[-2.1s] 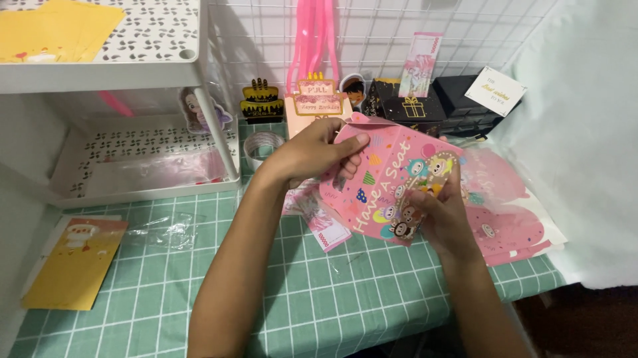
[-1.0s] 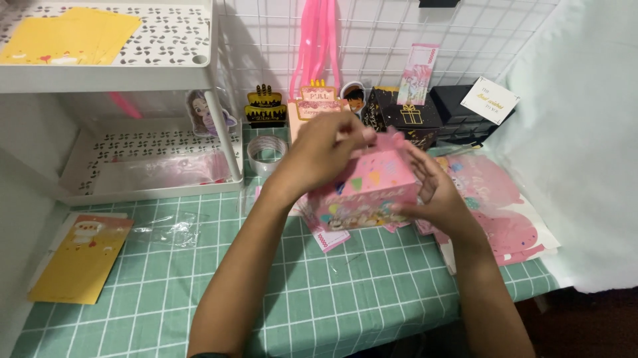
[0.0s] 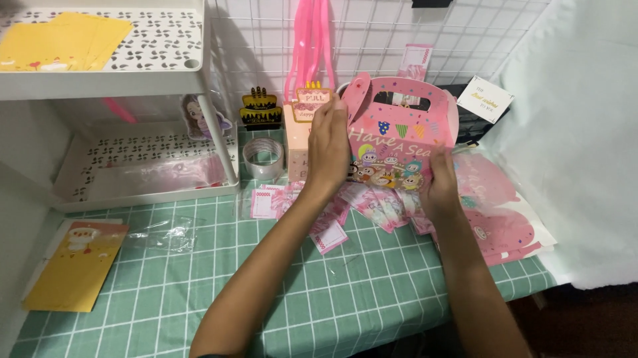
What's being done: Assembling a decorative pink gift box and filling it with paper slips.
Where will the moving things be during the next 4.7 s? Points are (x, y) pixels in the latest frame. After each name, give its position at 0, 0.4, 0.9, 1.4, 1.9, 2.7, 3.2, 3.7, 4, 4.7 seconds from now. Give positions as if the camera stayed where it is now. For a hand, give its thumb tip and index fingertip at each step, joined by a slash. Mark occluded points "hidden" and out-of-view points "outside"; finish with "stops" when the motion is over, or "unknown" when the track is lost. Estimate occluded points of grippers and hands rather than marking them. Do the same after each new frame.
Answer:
pink cartoon gift box with handle: (399, 136) (407, 137) (419, 136) (426, 145) (484, 140) (499, 147) (485, 159) stops
left hand: (340, 107)/(338, 96) (354, 106)/(358, 102) (359, 111)/(362, 85) (368, 123)/(384, 87) (405, 158)/(402, 143) (420, 232)/(420, 203) (432, 233)/(425, 229) (432, 235)/(426, 235) (434, 235)/(429, 236) (435, 235)/(433, 232)
right hand: (442, 145)/(423, 121) (454, 138)/(429, 116) (461, 141)/(436, 121) (457, 151)/(441, 132) (481, 162)/(517, 131) (487, 169)/(540, 145) (477, 211)/(486, 210) (450, 256)/(444, 231) (460, 238)/(452, 230) (454, 253)/(453, 231)

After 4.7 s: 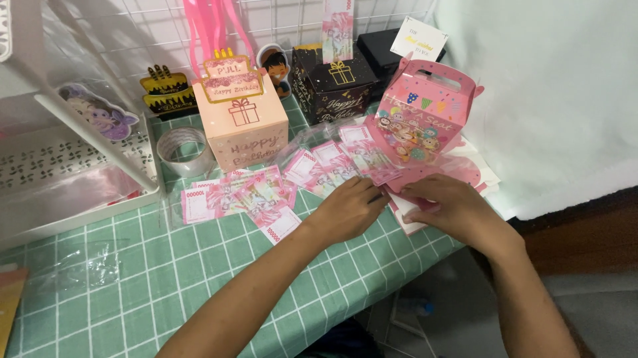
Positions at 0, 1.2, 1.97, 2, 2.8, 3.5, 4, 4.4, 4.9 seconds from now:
stack of pink banknote slips: (245, 200) (245, 200) (264, 200) (264, 200) (260, 204) (259, 211) (257, 209) (253, 211) (253, 216)
left hand: (386, 204)/(384, 201) (394, 191)/(402, 188) (212, 204)/(208, 186) (210, 210)/(205, 189) (210, 222)/(201, 193) (221, 227)/(217, 201) (199, 204)/(203, 179) (189, 208)/(199, 179) (205, 210)/(195, 178)
right hand: (406, 220)/(402, 196) (435, 183)/(426, 180) (340, 209)/(338, 197) (322, 214)/(322, 201) (278, 245)/(280, 199) (282, 215)/(267, 220) (262, 238)/(262, 206) (256, 238)/(237, 171) (251, 239)/(244, 182)

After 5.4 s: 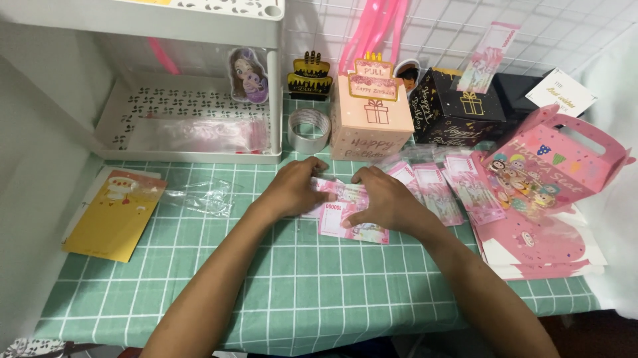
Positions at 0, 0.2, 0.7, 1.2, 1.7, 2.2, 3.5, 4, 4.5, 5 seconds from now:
stack of pink banknote slips: (343, 209) (343, 209) (354, 196) (349, 216) (353, 218) (352, 221) (343, 162) (353, 147) (333, 168) (326, 172)
left hand: (328, 200)/(323, 172) (334, 194)/(332, 185) (326, 182)/(326, 163) (328, 194)/(325, 185) (331, 200)/(330, 187) (337, 193)/(335, 172) (351, 159)/(331, 133) (340, 154)/(328, 132) (345, 152)/(312, 103) (307, 168)/(315, 164)
right hand: (348, 225)/(352, 185) (350, 226)/(358, 191) (373, 187)/(374, 174) (363, 243)/(373, 204) (358, 245)/(367, 205) (353, 230)/(354, 214) (353, 185)/(348, 170) (345, 167)/(339, 159) (345, 187)/(342, 184) (340, 167)/(339, 161)

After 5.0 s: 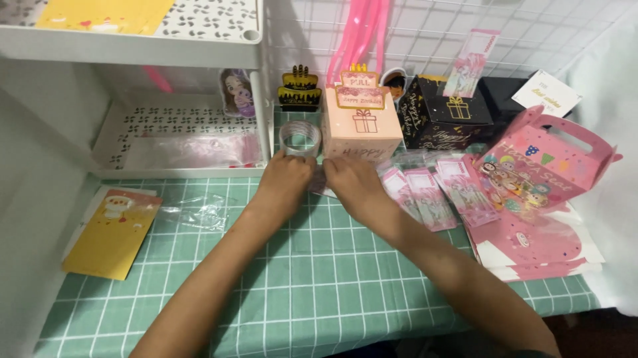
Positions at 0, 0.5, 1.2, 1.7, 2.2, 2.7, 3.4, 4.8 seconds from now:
stack of pink banknote slips: (319, 181) (335, 184) stops
bunch of pink banknote slips in clear sleeves: (437, 195) (430, 192) (429, 192) (431, 186) (440, 180) (416, 181) (412, 181) (402, 192)
left hand: (300, 178)/(307, 174) (312, 176)/(315, 169) (318, 188)/(318, 189) (317, 191)/(321, 189) (318, 191)/(321, 187) (319, 189)/(321, 187) (318, 188)/(321, 187) (317, 189)/(317, 183)
right hand: (332, 175)/(331, 170) (454, 199)/(475, 181) (444, 200)/(478, 178) (438, 194)/(469, 184) (434, 191)/(480, 164) (396, 205)/(444, 172) (401, 205)/(423, 178) (398, 202)/(421, 183)

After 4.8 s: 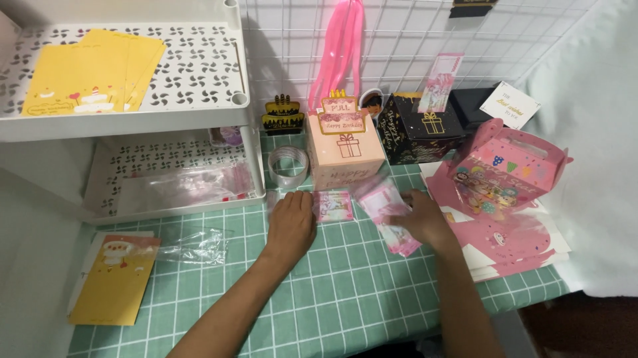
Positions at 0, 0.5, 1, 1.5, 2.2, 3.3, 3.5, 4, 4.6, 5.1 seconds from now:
stack of pink banknote slips: (327, 207) (327, 207) (314, 220) (319, 227) (319, 230) (319, 234) (320, 236) (324, 244) (330, 212) (322, 206)
bunch of pink banknote slips in clear sleeves: (387, 213) (329, 222) hidden hidden hidden hidden hidden hidden hidden hidden
left hand: (308, 213)/(308, 208) (279, 223)/(294, 196) (303, 224)/(297, 195) (302, 232)/(303, 208) (298, 232)/(307, 207) (306, 237)/(309, 215) (302, 237)/(311, 212) (306, 241)/(312, 221) (313, 224)/(310, 204) (319, 216)/(311, 194)
right hand: (384, 220)/(403, 198) (346, 229)/(344, 222) (329, 221)/(317, 202) (330, 232)/(326, 205) (328, 236)/(326, 205) (330, 238)/(329, 205) (328, 238)/(328, 203) (336, 249)/(333, 227) (359, 227)/(352, 207) (337, 210)/(333, 183)

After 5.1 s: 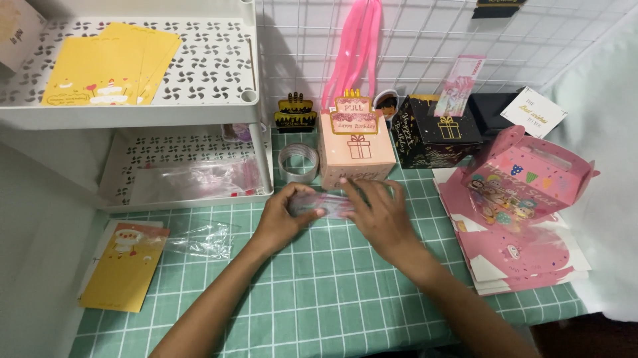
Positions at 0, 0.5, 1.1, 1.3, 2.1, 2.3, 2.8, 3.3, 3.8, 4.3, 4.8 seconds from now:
stack of pink banknote slips: (329, 206) (325, 206) (322, 207) (324, 219) (339, 205) (337, 207) (334, 213) (333, 212) (329, 209) (339, 211) (345, 193)
left hand: (325, 216)/(319, 194) (313, 214)/(311, 197) (318, 225)/(317, 197) (315, 225)/(317, 197) (318, 219)/(315, 202) (319, 217)/(321, 202) (319, 222)/(319, 214) (314, 224)/(315, 217) (315, 222)/(319, 209) (314, 215)/(320, 210) (320, 201)/(320, 195)
right hand: (343, 212)/(341, 183) (350, 206)/(349, 194) (336, 203)/(337, 206) (328, 208)/(334, 206) (367, 216)/(382, 186) (360, 217)/(374, 183) (363, 214)/(362, 189) (352, 213)/(361, 181) (309, 232)/(311, 199) (367, 211)/(367, 198) (376, 194)/(375, 190)

